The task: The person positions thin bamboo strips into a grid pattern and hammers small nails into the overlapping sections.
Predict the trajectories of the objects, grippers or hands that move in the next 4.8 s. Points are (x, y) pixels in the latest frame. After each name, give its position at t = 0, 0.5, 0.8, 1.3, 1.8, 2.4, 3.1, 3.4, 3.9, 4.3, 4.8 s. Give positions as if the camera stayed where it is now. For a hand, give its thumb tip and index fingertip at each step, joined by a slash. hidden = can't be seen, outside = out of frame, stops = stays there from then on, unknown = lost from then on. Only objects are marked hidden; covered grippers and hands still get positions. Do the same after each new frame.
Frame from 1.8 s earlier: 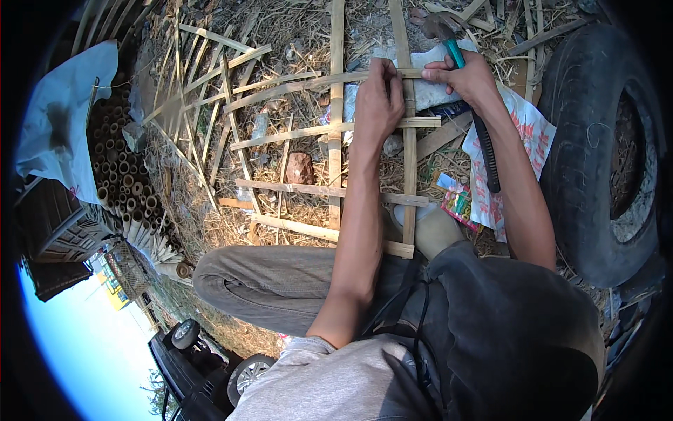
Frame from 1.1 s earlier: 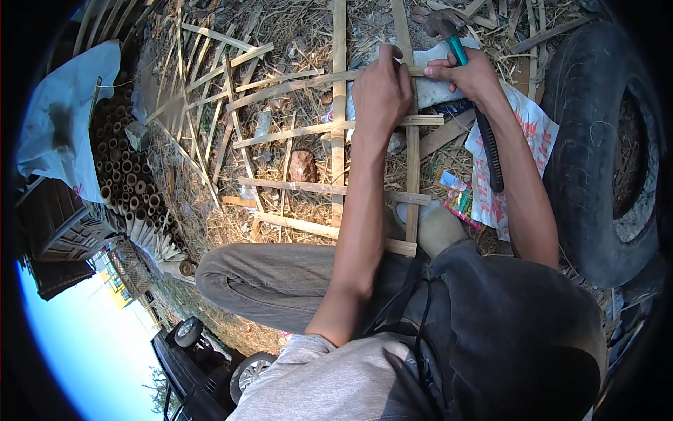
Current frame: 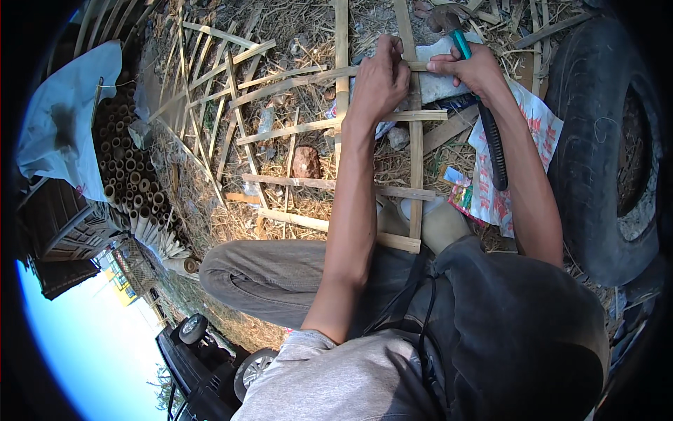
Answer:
claw hammer with green and black handle: (467, 57) (461, 53) (460, 51) (459, 50) (459, 50) (450, 73) (437, 80) (437, 82) (435, 80) (433, 78) (430, 93)
left hand: (403, 63)/(395, 49) (413, 66)/(398, 50) (412, 66)/(394, 51) (413, 68)/(402, 59) (413, 67)/(406, 65) (409, 68)/(401, 66) (410, 68)/(404, 65) (409, 69)/(404, 66) (409, 70)/(404, 67) (408, 69)/(403, 67) (405, 79)/(400, 76)
right hand: (427, 67)/(455, 63) (413, 58)/(452, 70) (413, 60)/(452, 72) (414, 59)/(451, 70) (413, 60)/(452, 68) (441, 51)/(460, 97) (426, 63)/(446, 98) (424, 66)/(447, 101) (428, 68)/(441, 104) (425, 61)/(440, 100) (422, 80)/(434, 115)

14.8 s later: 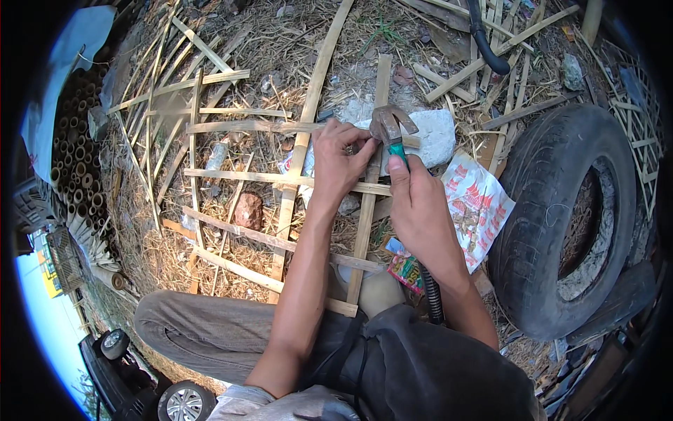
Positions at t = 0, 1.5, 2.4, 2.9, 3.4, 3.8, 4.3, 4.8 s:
thin bamboo strip: (301, 127) (298, 127) (300, 127) (301, 127) (291, 128) stops

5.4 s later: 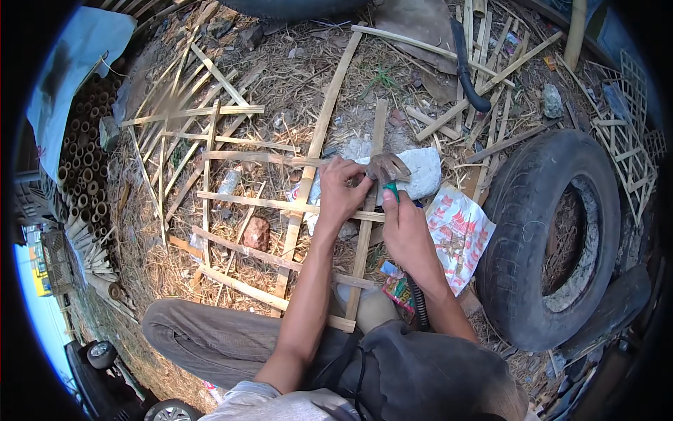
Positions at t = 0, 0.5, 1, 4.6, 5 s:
left hand: (367, 179)/(364, 172) (369, 175)/(366, 170) (369, 178)/(365, 173) (164, 152)/(196, 106) (367, 173)/(368, 165)

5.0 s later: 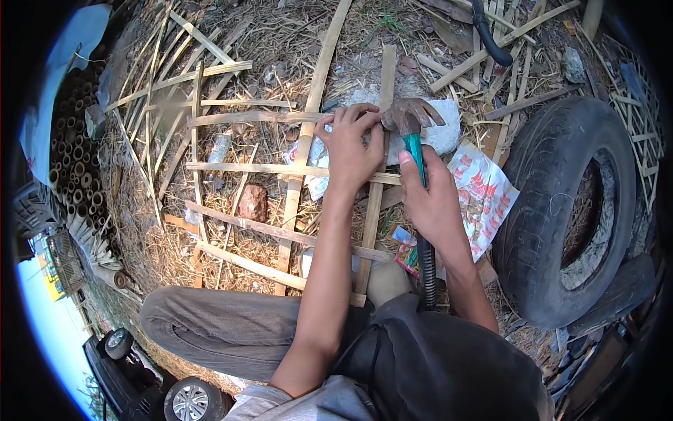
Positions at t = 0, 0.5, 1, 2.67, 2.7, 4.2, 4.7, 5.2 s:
claw hammer with green and black handle: (414, 149) (420, 149) (419, 150) (419, 139) (418, 138) (414, 144) (409, 144) (424, 138)
right hand: (405, 156)/(407, 165) (408, 154)/(412, 163) (408, 156)/(412, 165) (421, 142)/(401, 158) (422, 141)/(401, 157) (413, 148)/(410, 162) (408, 150)/(407, 164) (420, 141)/(415, 155)

